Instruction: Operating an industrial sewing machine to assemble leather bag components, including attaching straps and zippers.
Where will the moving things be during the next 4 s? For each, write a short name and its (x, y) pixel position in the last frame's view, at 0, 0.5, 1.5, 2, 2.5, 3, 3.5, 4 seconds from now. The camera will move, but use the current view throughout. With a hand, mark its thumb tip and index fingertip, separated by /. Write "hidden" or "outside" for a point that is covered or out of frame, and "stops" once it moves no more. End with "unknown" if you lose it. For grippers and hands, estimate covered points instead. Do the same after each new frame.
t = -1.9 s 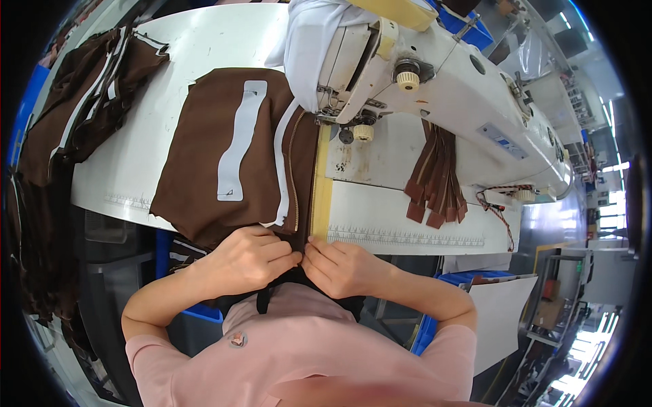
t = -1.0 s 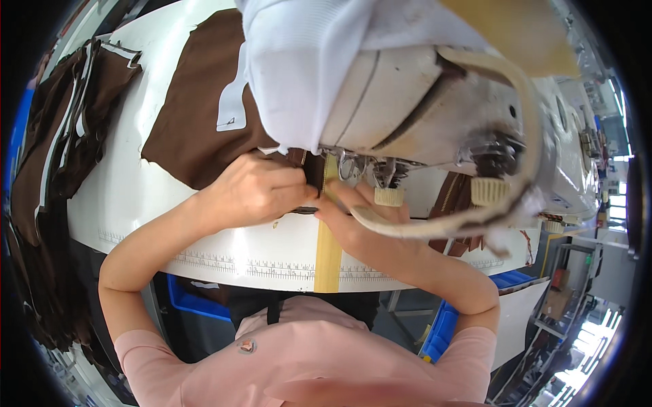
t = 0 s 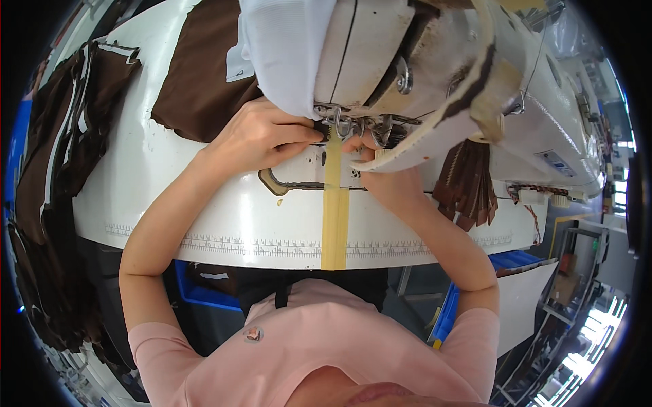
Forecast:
brown fabric bag panel with white stripes: (207, 73) (202, 58) (178, 197) (192, 206) (188, 289) (239, 324) stops
brown zipper with gold teeth: hidden hidden hidden hidden hidden hidden (408, 137) (341, 258)
left hand: (302, 143)/(312, 138) (293, 130)/(307, 124) (200, 223)/(203, 209) (187, 141)/(149, 115) (166, 303)/(157, 299) (352, 292)/(362, 277) (401, 97)/(404, 103) (318, 247)/(311, 211)
right hand: (371, 159)/(360, 155) (357, 141)/(343, 128) (283, 249)/(274, 248) (270, 277)/(257, 278) (281, 279)/(265, 287) (443, 97)/(460, 99) (427, 122)/(432, 133) (341, 236)/(332, 208)

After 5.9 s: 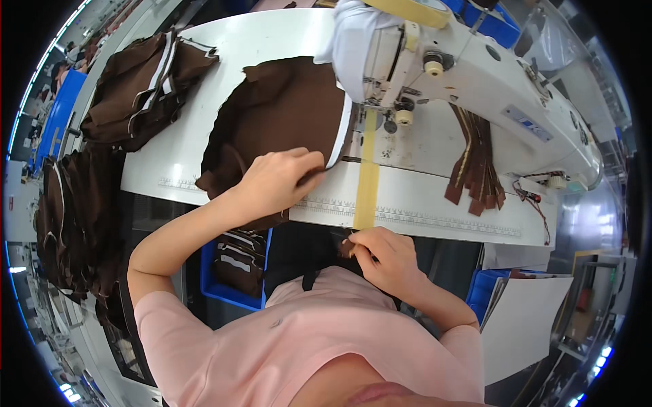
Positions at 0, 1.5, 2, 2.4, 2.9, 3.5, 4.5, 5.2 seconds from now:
brown fabric bag panel with white stripes: (277, 127) (300, 197) (304, 193) (303, 193) (306, 189) (304, 184) (301, 182) (289, 117)
brown zipper with gold teeth: (348, 244) (369, 189) (369, 186) (367, 187) (366, 185) stops
left hand: (305, 181)/(304, 169) (353, 132)/(352, 127) (358, 132)/(360, 124) (357, 133)/(359, 125) (354, 125)/(350, 114) (352, 111)/(351, 108) (336, 149)/(350, 132) (322, 172)/(339, 158)
right hand: (358, 245)/(356, 242) (374, 140)/(373, 143) (369, 137)/(370, 138) (368, 137)/(368, 138) (376, 163)/(367, 144) (371, 160)/(370, 153) (425, 113)/(430, 103) (366, 237)/(363, 223)

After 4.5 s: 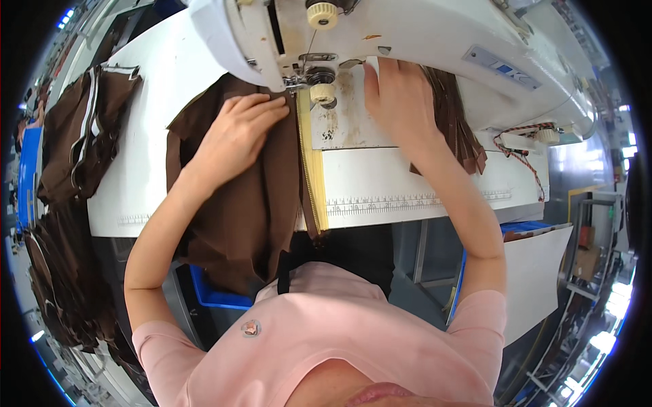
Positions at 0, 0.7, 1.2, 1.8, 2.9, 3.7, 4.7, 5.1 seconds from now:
brown fabric bag panel with white stripes: (242, 188) (191, 134) (225, 150) (204, 108) (194, 78) (189, 71) (162, 57) (189, 144)
brown zipper with gold teeth: (307, 168) (309, 172) (307, 171) (307, 161) (315, 165) (325, 182) (307, 165) (306, 178)
left hand: (271, 142)/(281, 119) (242, 185)/(256, 164) (282, 225)/(289, 211) (279, 156)/(285, 145) (272, 117)/(283, 108) (267, 120)/(274, 114) (141, 26)/(157, 6) (270, 160)/(272, 145)
right hand: (367, 74)/(372, 61) (327, 231)/(319, 218) (322, 234)/(314, 222) (320, 177)/(309, 165) (321, 135)/(307, 128) (309, 133)/(309, 127) (306, 191)/(309, 181) (295, 160)/(289, 152)

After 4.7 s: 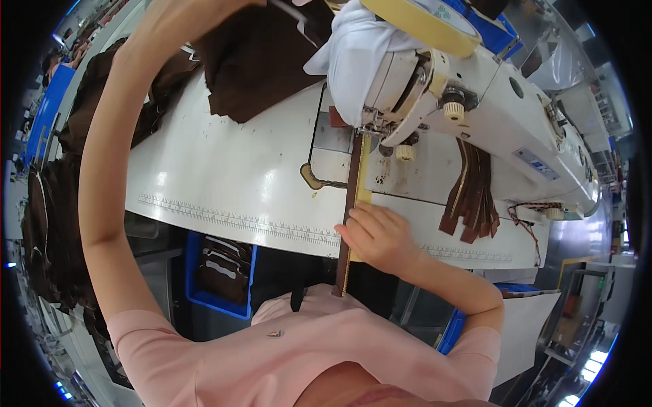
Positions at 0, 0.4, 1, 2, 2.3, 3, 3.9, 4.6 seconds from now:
brown fabric bag panel with white stripes: (260, 56) (251, 150) (256, 165) (255, 172) (218, 159) (250, 150) (275, 124) (271, 169)
brown zipper with gold teeth: (350, 198) (346, 210) (343, 220) (342, 216) (342, 220) (344, 212) (348, 197) (348, 190)
left hand: (251, 13)/(270, 1) (325, 188)/(331, 175) (326, 154)/(334, 150) (320, 165)/(323, 161) (326, 163)/(333, 156) (315, 156)/(339, 148) (270, 178)/(268, 167) (317, 265)/(326, 256)
right hand: (346, 223)/(352, 214) (341, 192)/(339, 184) (350, 189)/(353, 174) (352, 193)/(357, 185) (355, 191)/(357, 179) (360, 181)/(360, 172) (348, 267)/(341, 252) (350, 268)/(345, 258)

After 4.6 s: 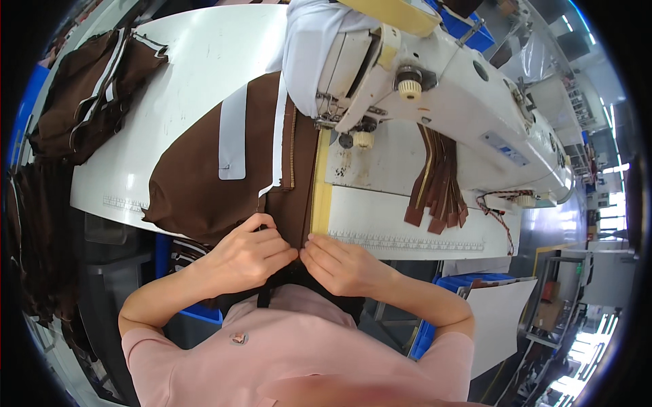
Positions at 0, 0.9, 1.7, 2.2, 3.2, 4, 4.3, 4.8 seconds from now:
brown fabric bag panel with white stripes: (232, 163) (229, 94) (229, 86) (220, 82) (229, 139) (236, 141) (236, 142) (239, 137)
brown zipper with gold teeth: (311, 183) (317, 146) (316, 133) (290, 112) (310, 161) (314, 161) stops
left hand: (281, 261)/(290, 252) (299, 159)/(302, 155) (296, 148)/(307, 142) (269, 140)/(270, 132) (288, 216)/(304, 199) (292, 212)/(295, 205) (293, 211)/(296, 208) (294, 219)/(296, 213)
right hand: (316, 263)/(310, 253) (326, 174)/(322, 164) (340, 156)/(329, 143) (304, 181)/(299, 165) (370, 152)/(368, 141) (308, 226)/(308, 209) (313, 216)/(313, 210) (316, 225)/(314, 221)

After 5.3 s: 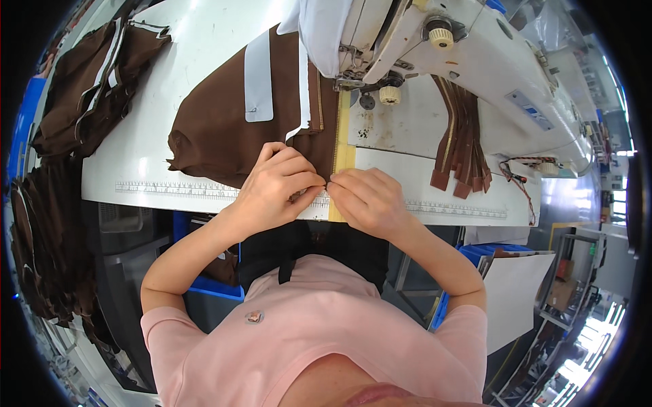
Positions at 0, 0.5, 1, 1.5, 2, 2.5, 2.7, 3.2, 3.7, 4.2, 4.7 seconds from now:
brown fabric bag panel with white stripes: (253, 112) (254, 113) (253, 115) (249, 92) (236, 62) (240, 58) (237, 56) (236, 69) (227, 134) (214, 182) (209, 244)
brown zipper with gold teeth: (334, 130) (336, 130) (336, 131) (334, 117) (335, 108) (335, 100) (330, 94) (317, 79) (307, 102) (258, 165) hidden
left hand: (315, 189)/(317, 184) (318, 168)/(317, 168) (315, 194)/(320, 181) (317, 156)/(322, 148) (318, 114)/(326, 108) (317, 117)/(326, 109) (314, 113)/(323, 102) (288, 116)/(289, 108) (273, 175)/(274, 178) (179, 196)/(159, 175) (205, 246)/(194, 241)
right hand: (340, 193)/(338, 187) (341, 188)/(342, 183) (343, 195)/(339, 184) (347, 172)/(339, 159) (358, 131)/(349, 121) (367, 122)/(351, 112) (364, 117)/(344, 107) (331, 142)/(316, 127) (287, 170)/(286, 165) (328, 224)/(300, 225) (431, 161)/(431, 153)

